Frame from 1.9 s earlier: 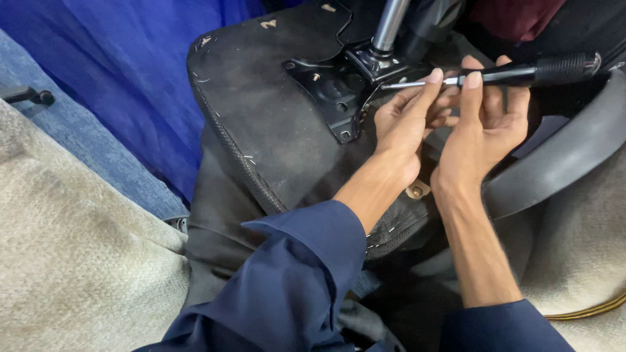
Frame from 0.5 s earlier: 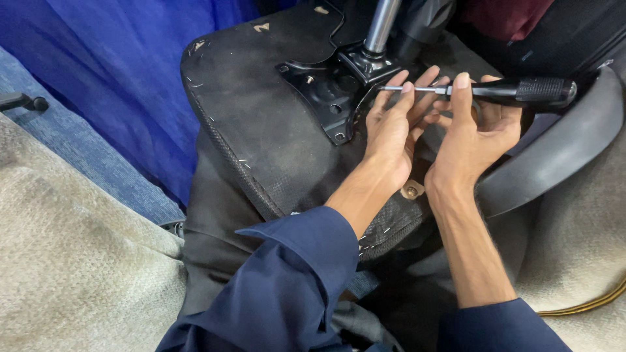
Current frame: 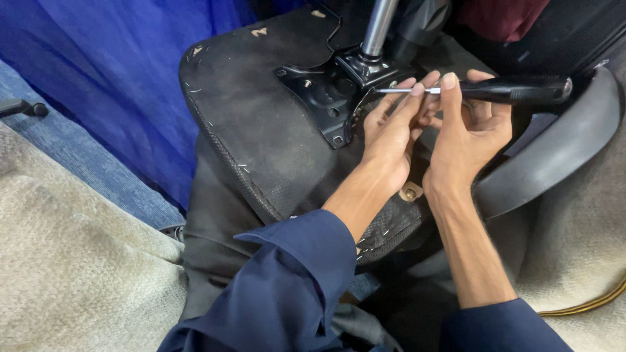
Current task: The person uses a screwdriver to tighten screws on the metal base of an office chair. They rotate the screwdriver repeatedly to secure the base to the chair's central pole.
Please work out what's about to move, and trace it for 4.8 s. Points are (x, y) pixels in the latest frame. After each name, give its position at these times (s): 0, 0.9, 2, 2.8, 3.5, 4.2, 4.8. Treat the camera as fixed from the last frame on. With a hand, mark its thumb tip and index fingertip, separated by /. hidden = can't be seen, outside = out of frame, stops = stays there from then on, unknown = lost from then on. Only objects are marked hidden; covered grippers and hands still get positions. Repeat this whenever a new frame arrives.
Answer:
black-handled screwdriver: (482, 90) (477, 86) (470, 94) (475, 86) (473, 88) (477, 83) (476, 84)
left hand: (415, 90)/(416, 80) (411, 77)/(424, 87) (408, 81)/(417, 77) (408, 74)/(424, 86) (424, 93)/(420, 100) (419, 90)/(421, 85) (413, 91)/(418, 84)
right hand: (452, 78)/(472, 68) (454, 78)/(461, 74) (460, 79)/(462, 73) (449, 77)/(460, 73) (447, 79)/(460, 77) (462, 80)/(477, 62) (456, 83)/(476, 61)

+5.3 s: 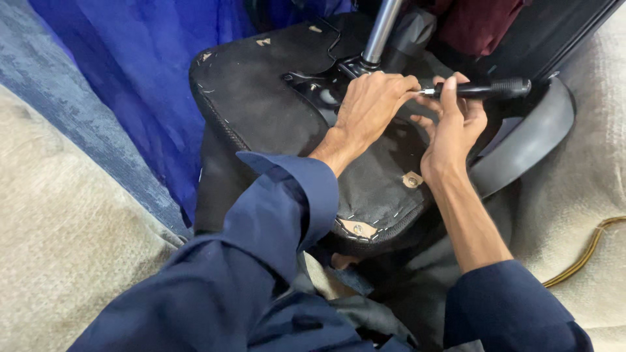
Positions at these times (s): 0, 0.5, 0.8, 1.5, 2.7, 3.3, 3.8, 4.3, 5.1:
black-handled screwdriver: (462, 90) (467, 94) (469, 89) (475, 84) (484, 84) (486, 94) (480, 98) (494, 106) (491, 116)
left hand: (417, 95)/(413, 90) (418, 95)/(418, 91) (418, 93)/(417, 90) (419, 87)/(415, 84) (393, 94)/(406, 71) (377, 103)/(343, 56) (373, 119)/(344, 70) (382, 117)/(353, 73) (382, 109)/(359, 56)
right hand: (453, 81)/(453, 77) (454, 75)/(451, 80) (452, 81)/(460, 82) (464, 80)/(468, 74) (473, 74)/(471, 87) (478, 76)/(477, 88) (477, 79)/(475, 95) (486, 88)/(490, 96) (484, 100)/(484, 108)

